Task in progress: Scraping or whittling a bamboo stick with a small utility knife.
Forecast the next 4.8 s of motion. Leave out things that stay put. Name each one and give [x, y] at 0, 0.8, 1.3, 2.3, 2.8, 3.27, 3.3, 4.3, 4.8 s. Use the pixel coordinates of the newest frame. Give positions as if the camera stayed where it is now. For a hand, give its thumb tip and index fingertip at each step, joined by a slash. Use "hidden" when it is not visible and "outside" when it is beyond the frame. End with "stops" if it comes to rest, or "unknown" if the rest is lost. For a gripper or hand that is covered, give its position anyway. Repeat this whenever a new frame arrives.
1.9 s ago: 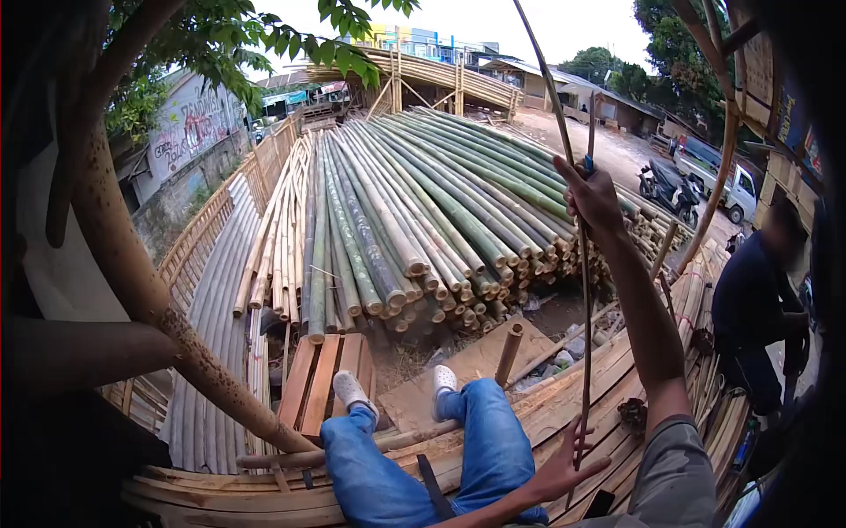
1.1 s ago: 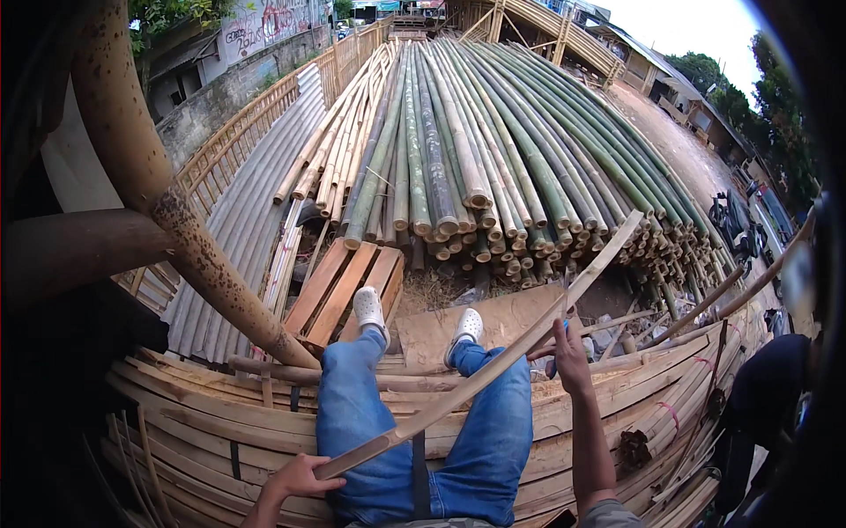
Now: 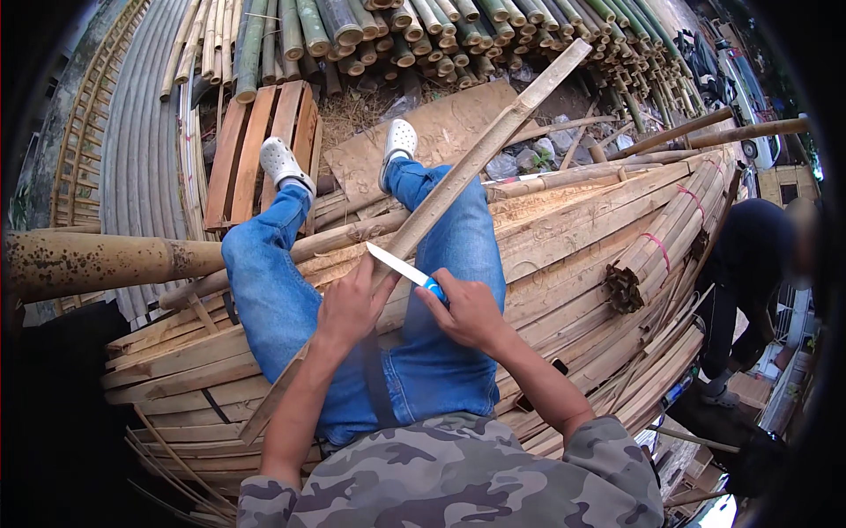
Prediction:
long split bamboo strip: [420, 224] [420, 228] [420, 228] [425, 214] [438, 205] [434, 205] [434, 208] [437, 197] [423, 203]
blue-handled utility knife: [420, 279] [444, 232] [442, 232] [457, 203] [422, 250] [472, 182] [459, 194] [425, 241] [480, 164]
right hand: [421, 292]/[437, 288] [434, 243]/[462, 255] [434, 243]/[457, 255] [447, 220]/[470, 236] [418, 262]/[447, 266] [450, 207]/[467, 218] [448, 211]/[467, 221] [423, 247]/[446, 254] [482, 171]/[490, 201]

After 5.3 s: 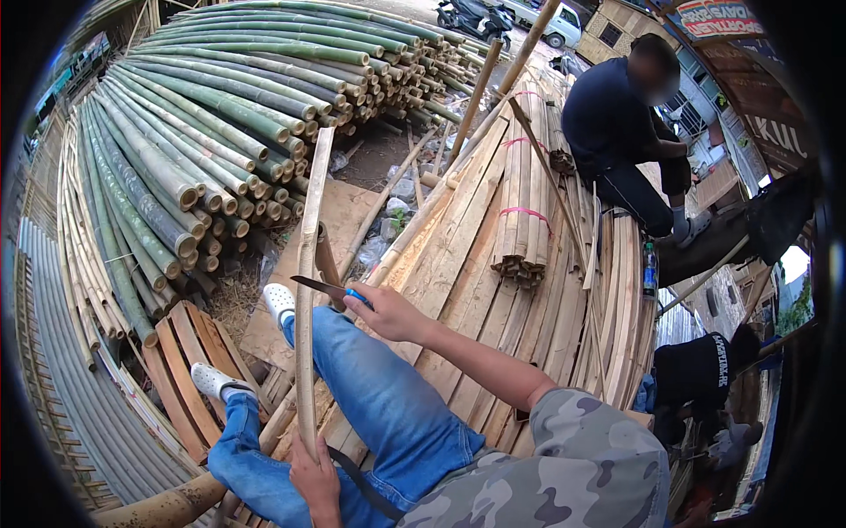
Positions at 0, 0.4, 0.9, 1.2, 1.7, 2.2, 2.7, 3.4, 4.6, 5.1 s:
long split bamboo strip: [304, 310] [294, 327] [312, 352] [313, 350] [315, 340] [309, 343] [307, 365] [310, 368] [310, 355] [309, 352]
blue-handled utility knife: [340, 293] [308, 319] [324, 335] [322, 309] [335, 278] [330, 309] [317, 343] [325, 351] [309, 262] [307, 265]
left hand: [320, 439]/[297, 431] [314, 439]/[298, 439] [330, 427]/[316, 435] [331, 423]/[314, 425] [334, 429]/[316, 428] [330, 428]/[311, 429] [324, 429]/[307, 430] [327, 437]/[310, 434] stops
right hand: [340, 307]/[343, 304] [309, 320]/[321, 322] [327, 337]/[343, 335] [325, 312]/[341, 317] [338, 281]/[351, 291] [334, 312]/[348, 321] [322, 343]/[342, 348] [329, 354]/[347, 358] [306, 264]/[331, 274] [303, 264]/[330, 273]

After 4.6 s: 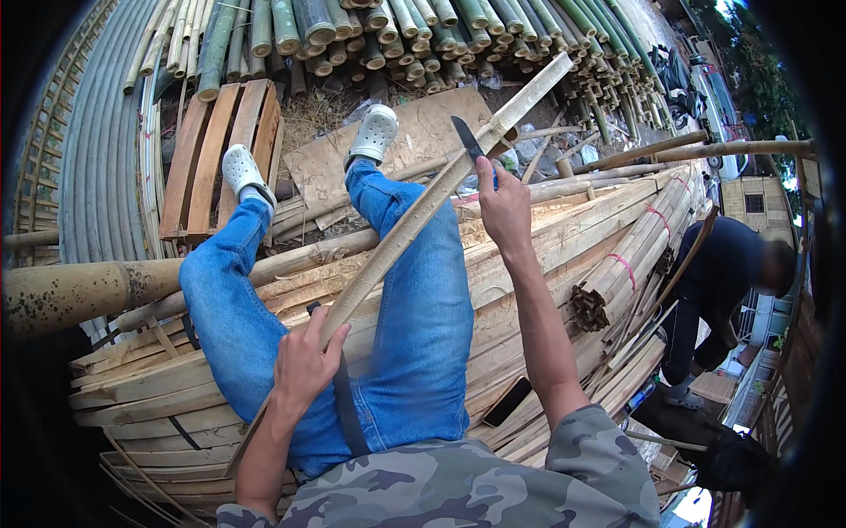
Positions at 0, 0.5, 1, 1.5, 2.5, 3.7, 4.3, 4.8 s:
long split bamboo strip: [400, 235] [401, 232] [402, 233] [399, 238] [399, 237] [390, 255] [386, 247] [410, 253]
blue-handled utility knife: [478, 156] [474, 157] [483, 149] [450, 194] [460, 153] [417, 228] [416, 218] [439, 229]
left hand: [347, 328]/[329, 313] [346, 325]/[329, 309] [348, 327]/[329, 310] [348, 323]/[331, 309] [351, 323]/[330, 319] [353, 319]/[332, 322] [355, 314]/[335, 319] [368, 328]/[349, 323]
right hand: [480, 157]/[483, 183] [477, 154]/[482, 181] [482, 156]/[484, 182] [454, 197]/[456, 226] [465, 151]/[469, 182] [422, 235]/[431, 261] [420, 221]/[432, 250] [444, 229]/[450, 254]

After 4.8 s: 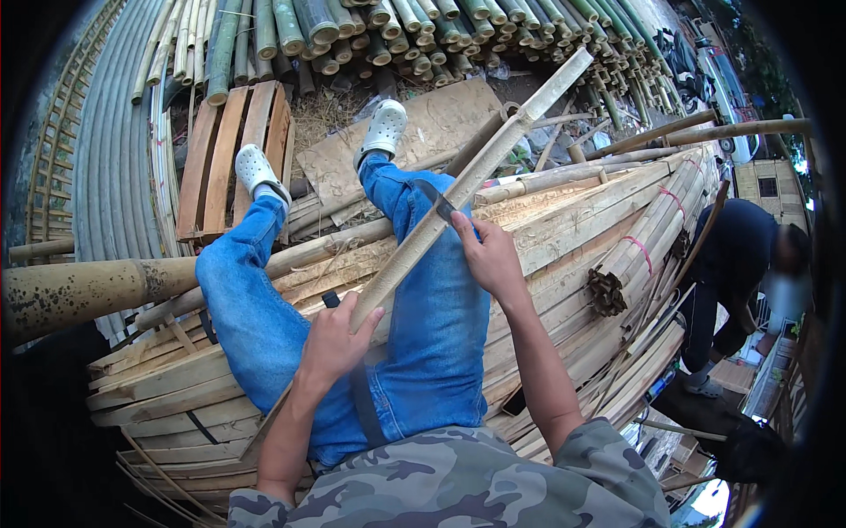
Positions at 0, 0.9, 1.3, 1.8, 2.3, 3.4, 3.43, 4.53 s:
long split bamboo strip: [422, 238] [420, 254] [413, 231] [412, 239] stops
blue-handled utility knife: [449, 213] [511, 186] [479, 191] [451, 190] [442, 204] [433, 229] [421, 242] [436, 222]
left hand: [382, 313]/[363, 310] [358, 339]/[334, 331] [354, 329]/[332, 329] [351, 335]/[332, 335] [350, 338]/[331, 339] [348, 339]/[332, 338] [348, 339]/[333, 337] [400, 255]/[392, 244]
right hand: [454, 212]/[462, 237] [515, 191]/[513, 225] [482, 190]/[483, 219] [453, 189]/[466, 219] [445, 207]/[454, 234] [444, 224]/[453, 254] [437, 231]/[449, 261] [442, 225]/[446, 250]

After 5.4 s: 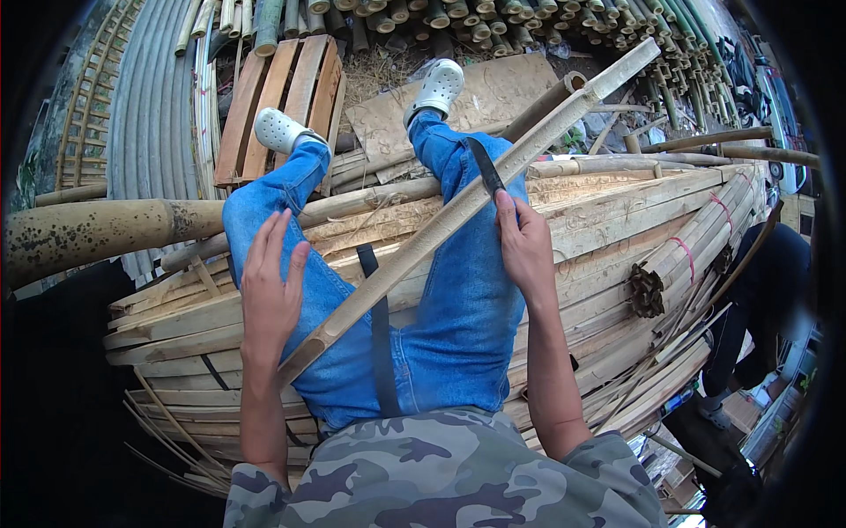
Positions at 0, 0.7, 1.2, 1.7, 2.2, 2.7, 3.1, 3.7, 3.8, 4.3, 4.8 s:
long split bamboo strip: [453, 214] [444, 228] [475, 215] [468, 187] [482, 188] [484, 194] [473, 207] [455, 227] [456, 230] [458, 231] [481, 184]
blue-handled utility knife: [496, 186] [456, 220] [496, 204] [490, 167] [520, 153] [501, 183] [479, 210] [481, 218] [487, 214] [483, 225] [496, 187]
left hand: [309, 249]/[288, 220] [350, 334]/[339, 304] [369, 319]/[358, 286] [361, 326]/[344, 286] [391, 306]/[374, 272] [384, 308]/[375, 273] unknown
right hand: [501, 191]/[498, 221] [462, 227]/[470, 256] [493, 208]/[497, 247] [497, 169]/[504, 202] [524, 154]/[524, 183] [507, 183]/[510, 219] [487, 217]/[493, 250] [487, 224]/[495, 256] [491, 224]/[499, 257] [488, 231]/[496, 261] [500, 191]/[502, 223]

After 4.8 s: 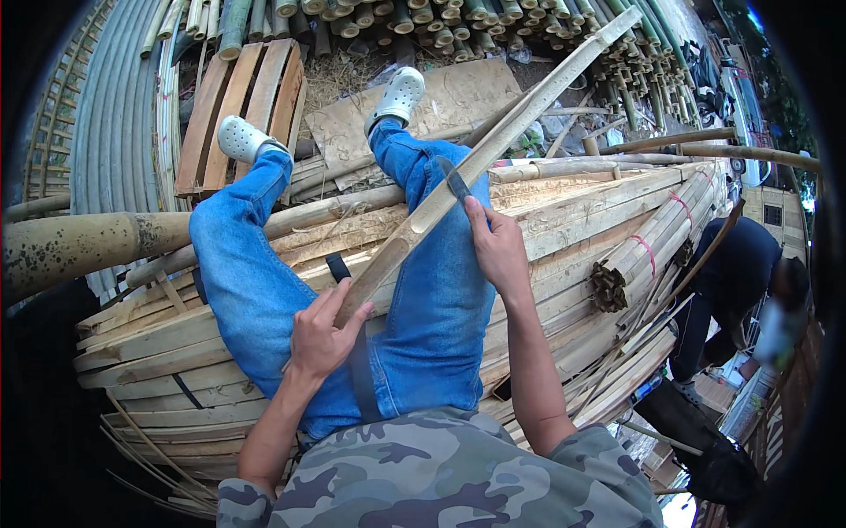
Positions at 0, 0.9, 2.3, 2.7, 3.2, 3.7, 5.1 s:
long split bamboo strip: [448, 190] [439, 199] [424, 207] [410, 204] [335, 227] [350, 215] [482, 186]
blue-handled utility knife: [463, 193] [448, 232] [387, 287] [399, 291] [462, 224] [355, 163] [502, 194]
left hand: [370, 305]/[349, 277] [369, 307]/[349, 293] [362, 309]/[348, 293] [353, 316]/[333, 288] [333, 329]/[319, 292] [330, 395]/[328, 373] [329, 336]/[317, 312]
right hand: [468, 197]/[468, 228] [449, 240]/[444, 231] [379, 298]/[411, 309] [395, 301]/[421, 311] [440, 211]/[440, 228] [313, 174]/[359, 150] [493, 205]/[480, 198]

